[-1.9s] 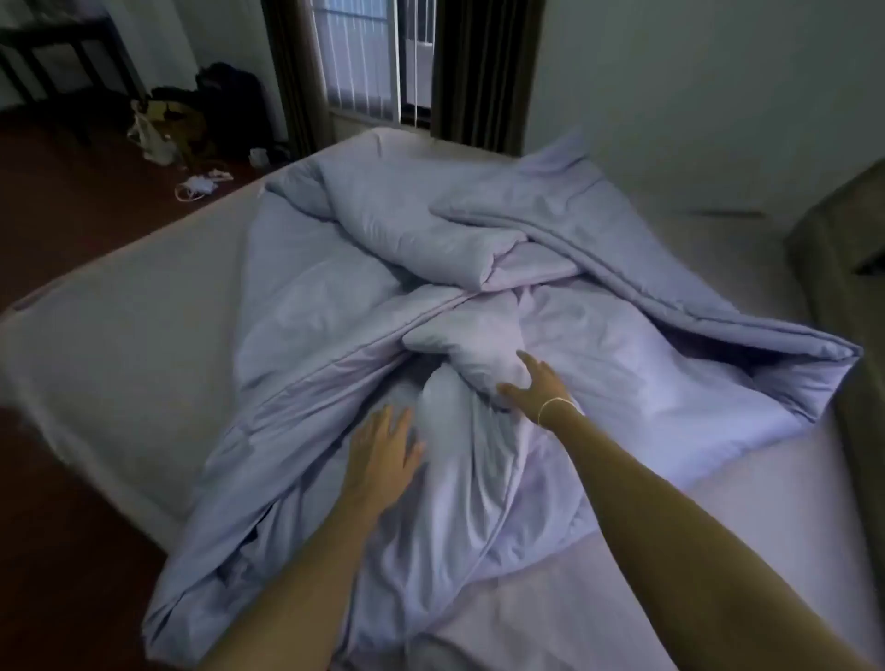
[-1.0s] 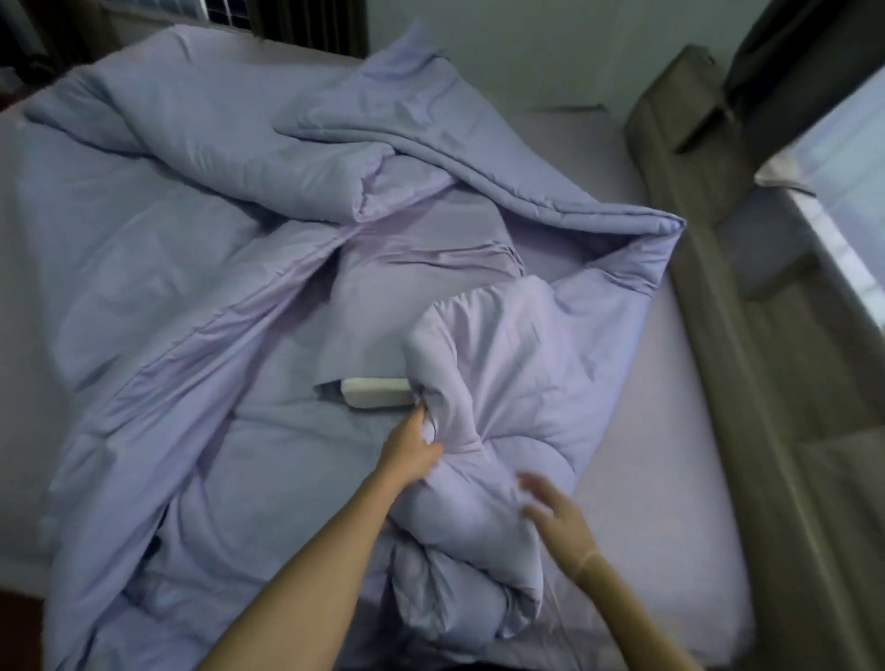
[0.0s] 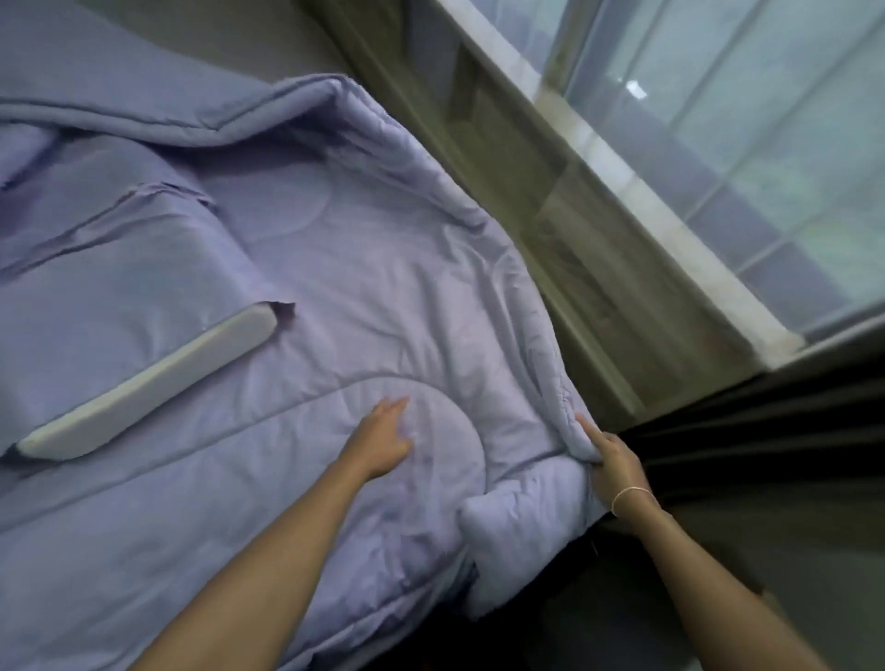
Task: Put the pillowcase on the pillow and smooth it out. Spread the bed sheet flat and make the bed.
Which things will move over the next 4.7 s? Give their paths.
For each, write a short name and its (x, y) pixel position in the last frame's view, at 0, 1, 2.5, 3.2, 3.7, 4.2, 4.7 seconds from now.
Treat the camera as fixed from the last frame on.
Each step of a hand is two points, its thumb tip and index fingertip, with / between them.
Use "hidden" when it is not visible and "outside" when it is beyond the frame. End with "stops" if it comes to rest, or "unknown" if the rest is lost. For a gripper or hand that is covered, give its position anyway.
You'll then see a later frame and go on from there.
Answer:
lavender quilted comforter: (318, 346) (387, 328) (407, 360) (321, 407) (116, 346) stops
left hand: (409, 439)/(402, 395) (498, 422)/(487, 365) (444, 393)/(415, 366) (435, 489)/(415, 436) outside outside outside
right hand: (598, 462)/(577, 416) (528, 451)/(535, 451) (528, 450)/(522, 452) (492, 413)/(515, 393) (230, 582)/(231, 516) outside outside

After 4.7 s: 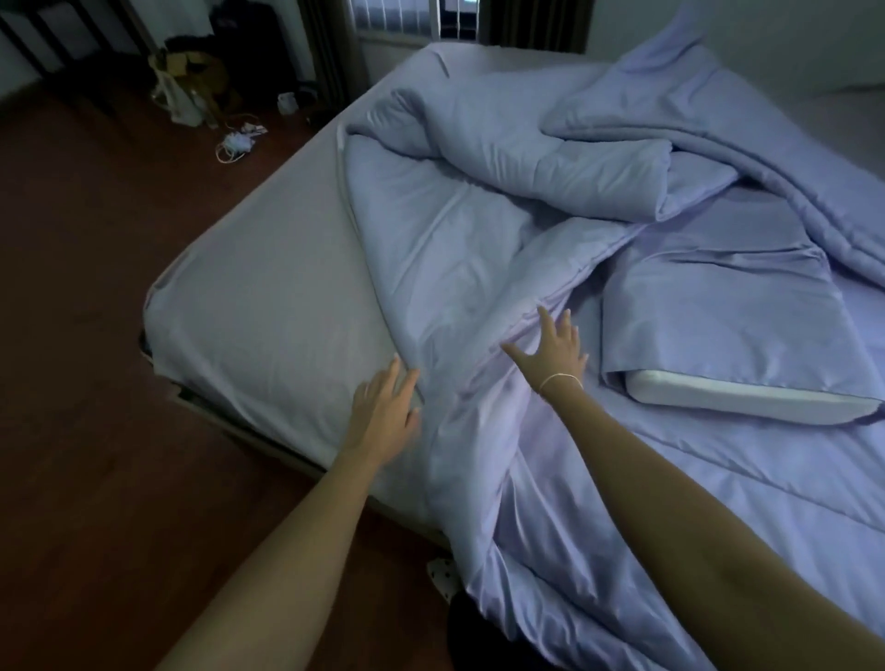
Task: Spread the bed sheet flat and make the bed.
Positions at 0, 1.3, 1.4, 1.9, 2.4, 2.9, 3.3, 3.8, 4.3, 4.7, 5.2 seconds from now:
lavender quilted comforter: (581, 304) (564, 306) (564, 314) (565, 322) (534, 304) (524, 298) (483, 303) (451, 297) (426, 275) (382, 265) (288, 241)
left hand: (413, 413)/(409, 371) (417, 274)/(426, 250) (432, 288)/(437, 261) (414, 272)/(442, 257) (318, 295)/(345, 302) (360, 258)/(370, 252) (313, 315)/(342, 301) (237, 272)/(242, 281) (221, 239)/(231, 251) (236, 215)/(262, 197) (106, 172)/(131, 171)
right hand: (504, 344)/(543, 310) (377, 365)/(375, 361) (367, 370)/(368, 364) (436, 323)/(457, 306) (405, 284)/(460, 279) (357, 316)/(355, 299) (272, 347)/(264, 321) (302, 298)/(340, 314) (283, 244)/(308, 255) (190, 217)/(183, 212) (142, 171)/(171, 195)

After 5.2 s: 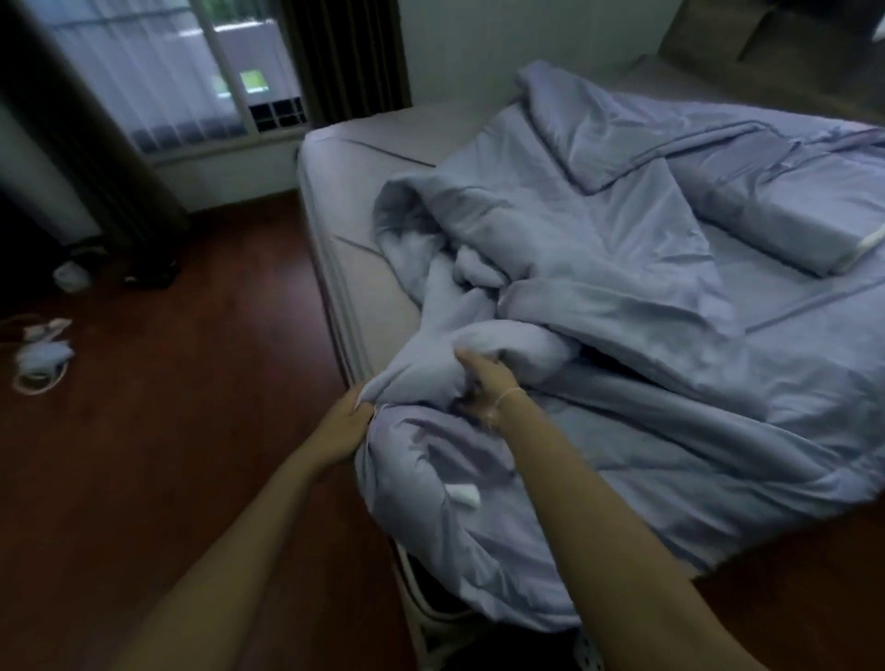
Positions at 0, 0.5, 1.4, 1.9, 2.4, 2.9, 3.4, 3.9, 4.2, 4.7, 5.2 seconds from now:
lavender quilted comforter: (622, 318) (538, 342) (574, 330) (557, 331) (488, 342) (470, 343) (456, 342) (465, 272) (483, 246) (503, 218) (475, 181)
left hand: (378, 392)/(381, 373) (308, 425)/(301, 407) (385, 456)/(378, 427) (456, 423)/(473, 396) (304, 435)/(329, 424) (360, 458)/(374, 423) (329, 424)/(347, 416) (297, 327)/(306, 319) (341, 283)/(351, 278) (382, 226)/(392, 225) (375, 193)/(382, 195)
right hand: (460, 347)/(466, 362) (349, 374)/(318, 415) (509, 424)/(504, 430) (481, 517)/(512, 464) (490, 624)/(494, 601) (389, 462)/(410, 450) (400, 471)/(424, 462) (403, 354)/(420, 342) (411, 304)/(426, 293) (446, 268)/(462, 264) (423, 215)/(435, 214)

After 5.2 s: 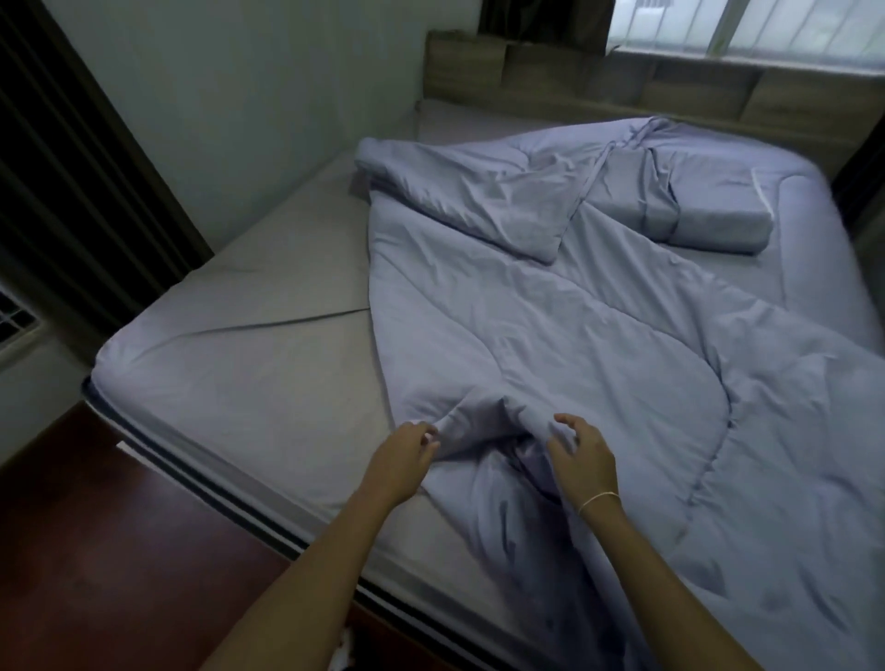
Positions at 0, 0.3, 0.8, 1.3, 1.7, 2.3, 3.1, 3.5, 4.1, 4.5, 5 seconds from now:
lavender quilted comforter: (622, 360) (556, 327) (571, 318) (539, 337) (477, 325) (521, 393) (432, 302) (311, 292) (208, 281) (193, 277) (151, 279)
left hand: (437, 441)/(435, 432) (381, 388)/(385, 382) (369, 407)/(376, 402) (347, 372)/(356, 368) (419, 349)/(428, 346) (470, 401)/(478, 375) (338, 274)/(358, 255) (164, 277)/(177, 262) (46, 304)/(61, 312) (74, 287)/(81, 286) (101, 287)/(113, 276)
right hand: (553, 435)/(555, 419) (500, 416)/(517, 408) (498, 352)/(544, 353) (484, 402)/(489, 398) (308, 425)/(321, 427) (533, 434)/(600, 429) (335, 318)/(379, 307) (237, 346)/(307, 347) (121, 364)/(191, 346) (124, 361)/(152, 363) outside/(10, 417)

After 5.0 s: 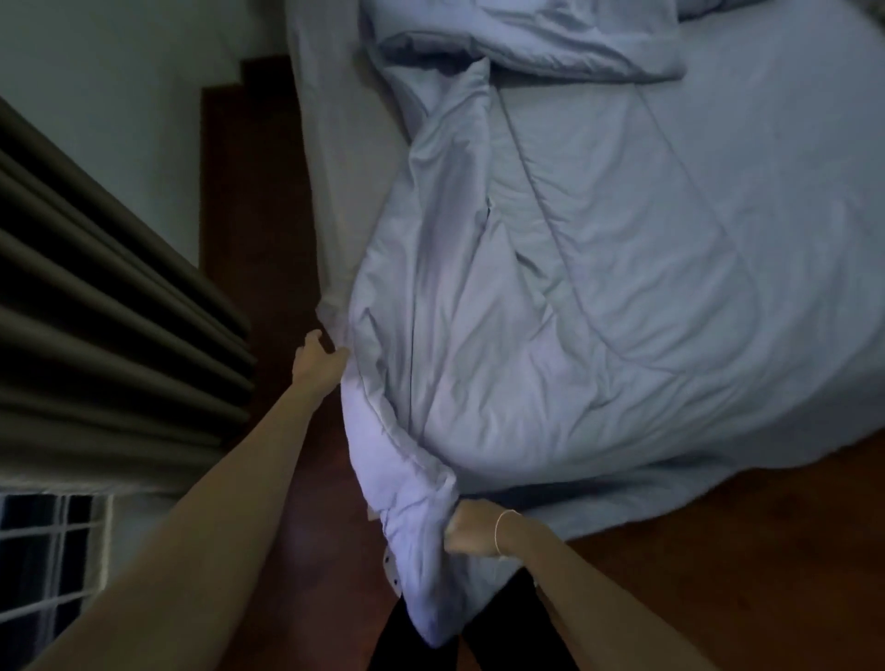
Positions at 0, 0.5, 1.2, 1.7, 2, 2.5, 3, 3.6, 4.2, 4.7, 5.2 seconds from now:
lavender quilted comforter: (595, 249) (614, 232) (513, 218) (505, 237) (503, 248) (462, 215) (477, 150) (441, 3) outside outside outside
left hand: (347, 346)/(315, 331) (398, 311)/(356, 311) (294, 379)/(280, 345) (311, 445)/(301, 415) (306, 455)/(311, 432) (221, 362)/(225, 338) (235, 236)/(250, 226) (235, 33)/(249, 26) outside outside outside
right hand: (447, 540)/(450, 542) (504, 345)/(520, 323) (424, 402)/(431, 344) (429, 419)/(434, 349) (432, 417)/(434, 349) (340, 363)/(373, 323) (331, 320)/(354, 310) (304, 101)/(326, 82) (337, 6)/(360, 0) outside (384, 11)/(391, 22)

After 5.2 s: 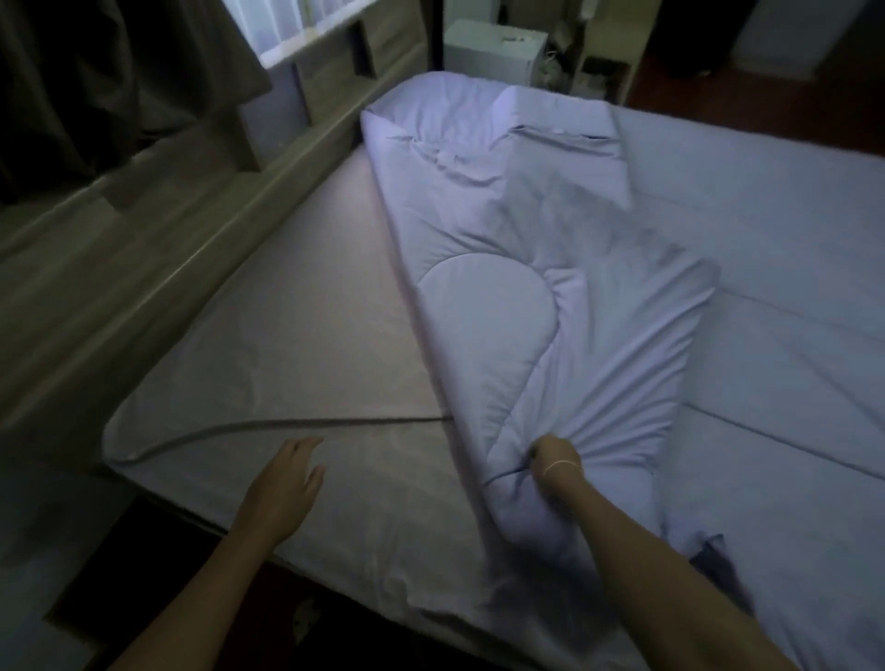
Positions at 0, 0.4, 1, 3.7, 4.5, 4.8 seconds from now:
lavender quilted comforter: (650, 332) (607, 340) (604, 365) (241, 368) (192, 393) (190, 395)
left hand: (321, 466)/(320, 441) (354, 385)/(361, 372) (479, 426)/(491, 408) (89, 480)/(99, 490) (76, 486)/(68, 494) (67, 472)/(75, 494)
right hand: (534, 462)/(534, 458) (394, 501)/(396, 491) (499, 511)/(548, 483) (220, 397)/(247, 371) (222, 410)/(240, 381) (222, 409)/(240, 381)

